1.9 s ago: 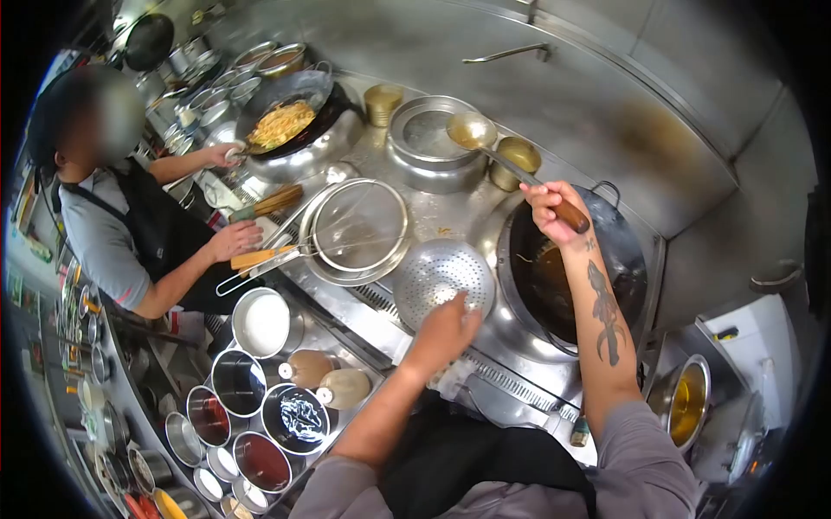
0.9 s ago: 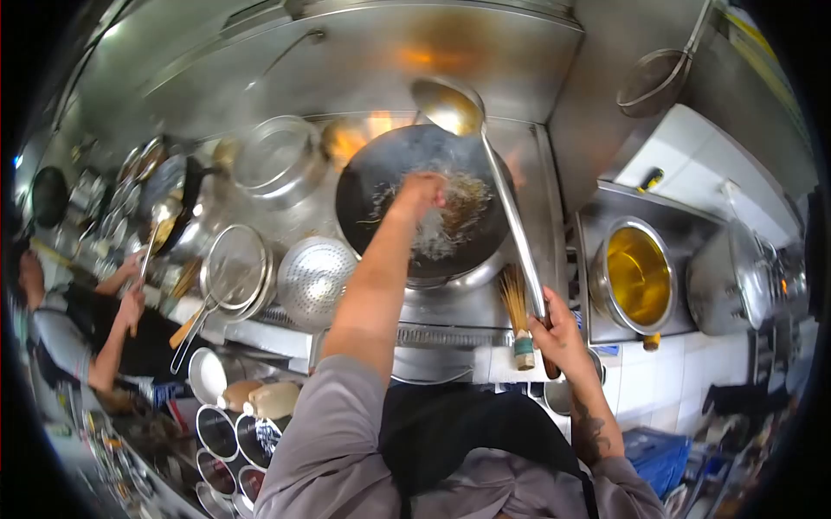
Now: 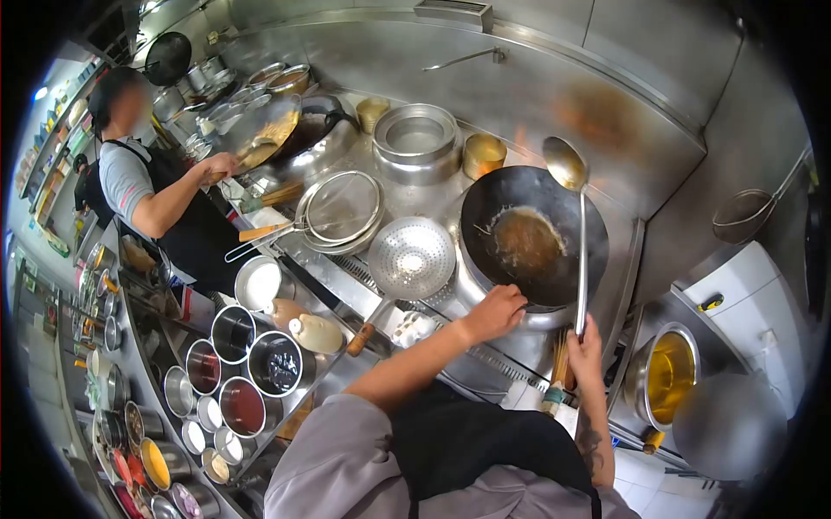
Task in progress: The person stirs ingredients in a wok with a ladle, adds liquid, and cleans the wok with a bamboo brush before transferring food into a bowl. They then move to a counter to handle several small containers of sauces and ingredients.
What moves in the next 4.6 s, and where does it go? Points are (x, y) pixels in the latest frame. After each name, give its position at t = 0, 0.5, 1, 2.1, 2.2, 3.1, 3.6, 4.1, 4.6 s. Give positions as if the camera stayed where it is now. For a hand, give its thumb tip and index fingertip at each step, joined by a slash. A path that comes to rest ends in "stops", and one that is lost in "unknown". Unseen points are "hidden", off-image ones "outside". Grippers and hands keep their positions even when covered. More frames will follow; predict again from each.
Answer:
steel ladle with wooden handle: (583, 227) (435, 136) (403, 141) (605, 244) (617, 238) (513, 259) (499, 255) (498, 256) (493, 264)
bamboo wok brush: (560, 376) (560, 376) (560, 376) (560, 376) (560, 376) (565, 360) (582, 363) (609, 270) (534, 264)
left hand: (523, 312)/(520, 310) (416, 296)/(412, 266) (393, 304)/(387, 273) (537, 227)/(538, 228) (543, 215)/(545, 217) (499, 246)/(503, 261) (432, 299)/(443, 288) (432, 269)/(438, 261) (435, 275)/(434, 265)
right hand: (571, 333)/(580, 314) (444, 174)/(446, 173) (417, 138)/(418, 140) (614, 340)/(608, 319) (621, 346)/(620, 321) (550, 367)/(566, 364) (573, 377)/(571, 376) (607, 306)/(611, 296) (556, 289)/(559, 283)

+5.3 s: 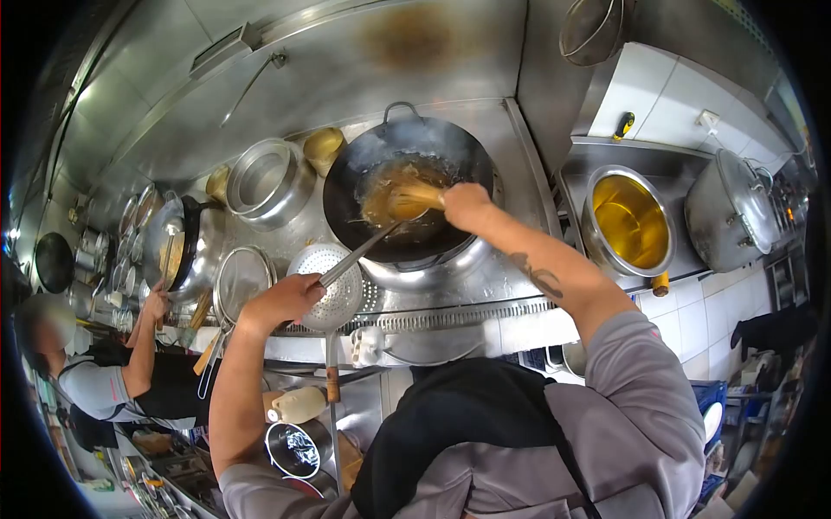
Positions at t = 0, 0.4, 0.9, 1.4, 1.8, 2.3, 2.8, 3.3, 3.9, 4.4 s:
steel ladle with wooden handle: (367, 245) (363, 251) (359, 251) (366, 248) (363, 241) (354, 234) (365, 232) (387, 255) (380, 252) (407, 192)
bamboo wok brush: (428, 197) (425, 210) (421, 209) (421, 215) (434, 197) (433, 217) (429, 205) (426, 178) (449, 179) (536, 133)
left hand: (323, 292)/(322, 288) (315, 296)/(314, 294) (315, 308)/(311, 291) (315, 313)/(320, 290) (304, 305)/(312, 280) (289, 270)/(294, 256) (294, 263)/(295, 259) (332, 332)/(321, 338) (363, 336)/(355, 337) (393, 314)/(385, 296)
right hand: (447, 215)/(451, 206) (454, 216)/(454, 205) (448, 221)/(453, 210) (440, 226)/(452, 226) (455, 204)/(465, 195) (457, 215)/(463, 205) (452, 216)/(458, 212) (457, 189)/(459, 179) (468, 191)/(475, 182) (557, 177)/(565, 164)

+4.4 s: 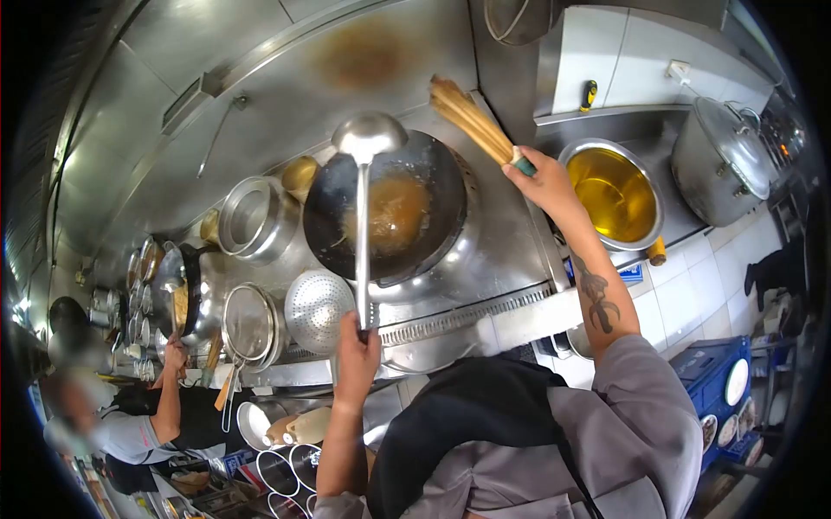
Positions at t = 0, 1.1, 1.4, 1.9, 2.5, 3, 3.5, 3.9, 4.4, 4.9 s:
steel ladle with wooden handle: (364, 214) (252, 354) stops
bamboo wok brush: (480, 127) (476, 181) (390, 225) (363, 220) (352, 257) (347, 240) (348, 207) (406, 235) (345, 245) (343, 209)
left hand: (373, 331)/(363, 316) (473, 300)/(475, 292) (387, 390)/(394, 380) (419, 478)/(418, 480) (433, 493)/(430, 494) (434, 482)/(435, 481) (443, 486)/(440, 485) (422, 481)/(429, 481) (418, 468)/(425, 469) (419, 470)/(425, 472)
right hand: (510, 168)/(519, 152) (517, 233)/(520, 210) (432, 219)/(424, 201) (380, 217)/(386, 209) (376, 254)/(384, 247) (374, 243)/(380, 228) (368, 212)/(376, 202) (426, 233)/(425, 219) (358, 236)/(365, 225) (357, 216)/(369, 213)

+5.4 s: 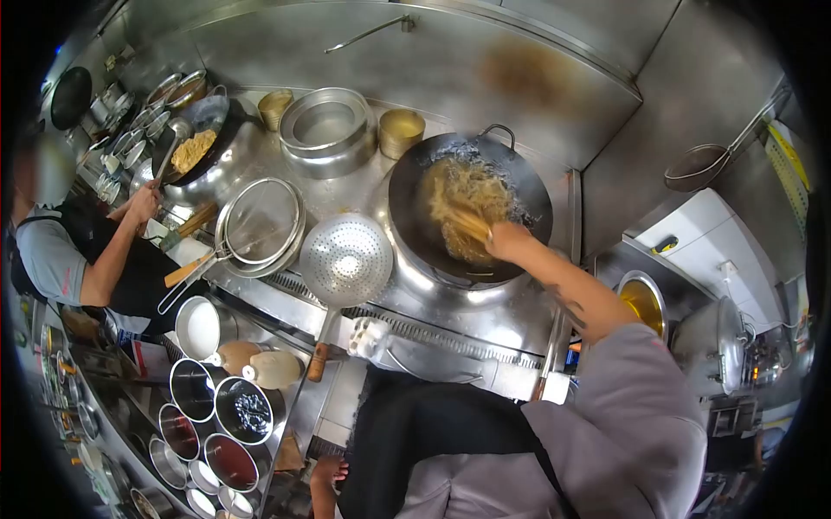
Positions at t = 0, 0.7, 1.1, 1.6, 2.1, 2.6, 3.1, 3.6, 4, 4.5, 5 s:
bamboo wok brush: (475, 228) (452, 203) (524, 218) (515, 200) (506, 269) (532, 230) (463, 240) (507, 195) (491, 189) (469, 219) (469, 244)
left hand: (341, 456)/(344, 460) (339, 477)/(338, 477) (346, 444)/(347, 450) (346, 462)/(348, 465) (345, 447)/(348, 450) (343, 447)/(345, 451) (345, 459)/(346, 462) (343, 453)/(345, 455) (338, 455)/(341, 458) (342, 464)/(345, 467) (347, 463)/(348, 466)
right hand: (490, 244)/(497, 238) (464, 220)/(471, 223) (535, 236)/(544, 234) (531, 217)/(537, 210) (528, 282)/(533, 274) (557, 241)/(561, 232) (490, 255)/(497, 249) (524, 213)/(532, 211) (506, 213)/(513, 210) (486, 233)/(493, 229) (489, 257)/(496, 250)

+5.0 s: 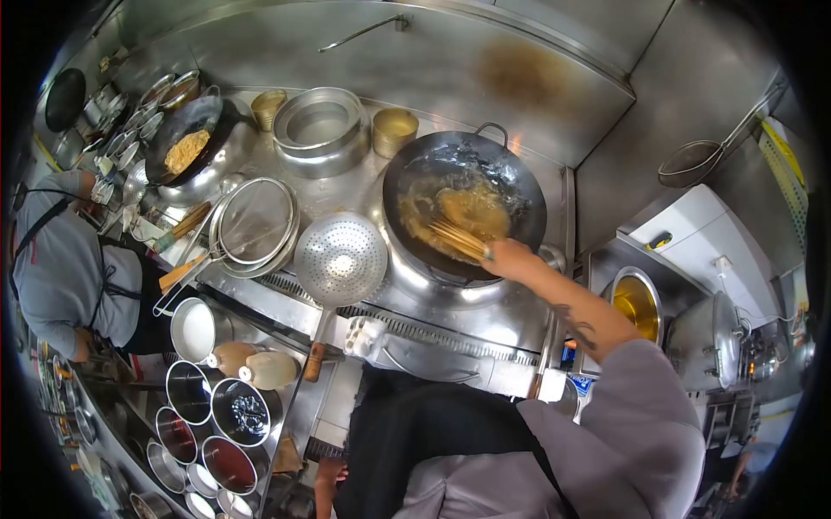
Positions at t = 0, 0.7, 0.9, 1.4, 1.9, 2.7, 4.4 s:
bamboo wok brush: (464, 241) (453, 195) (455, 243) (509, 216) (501, 231) (483, 232) (520, 230)
left hand: (345, 464)/(346, 467) (349, 461)/(349, 464) (345, 454)/(345, 456) (346, 459)/(346, 455) (345, 457)/(347, 455) (339, 443)/(343, 447) (335, 444)/(336, 446)
right hand: (484, 254)/(491, 248) (464, 218)/(472, 222) (475, 254)/(483, 249) (522, 233)/(532, 230) (521, 250)/(525, 244) (498, 241)/(506, 234) (534, 244)/(539, 241)

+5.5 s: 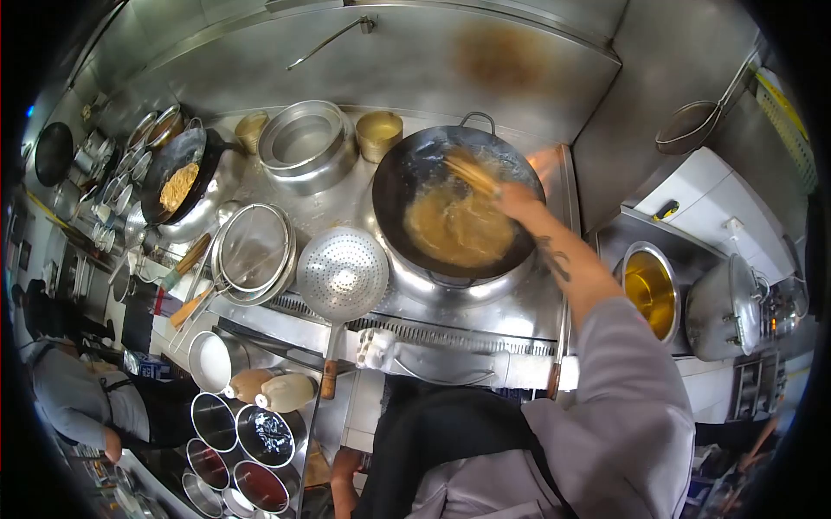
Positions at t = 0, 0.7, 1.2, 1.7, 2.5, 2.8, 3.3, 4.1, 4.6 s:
bamboo wok brush: (476, 176) (562, 194) (549, 329) (543, 336) (584, 317) (551, 297) (486, 270) (573, 198) (588, 261)
black two-handled wok: (458, 202) (458, 202) (458, 202) (460, 205) (447, 224) (451, 227) (469, 213) (505, 207) (457, 213)
folded white cloth: (377, 348) (376, 338) (371, 324) (424, 278) (387, 294) (388, 297) (404, 270) (465, 243) (366, 238)
left hand: (359, 458)/(359, 456) (386, 360)/(365, 327) (387, 318)/(390, 315) (439, 261)/(445, 266) (417, 298)/(416, 298) (424, 305)/(420, 303) (451, 283)/(442, 278) (522, 285)/(499, 248) (407, 254)/(397, 239)
right hand: (492, 204)/(498, 199) (578, 224)/(585, 219) (556, 341)/(545, 347) (553, 353)/(543, 359) (586, 351)/(577, 350) (559, 338)/(550, 336) (496, 305)/(490, 301) (574, 210)/(558, 219) (578, 296)/(581, 291)

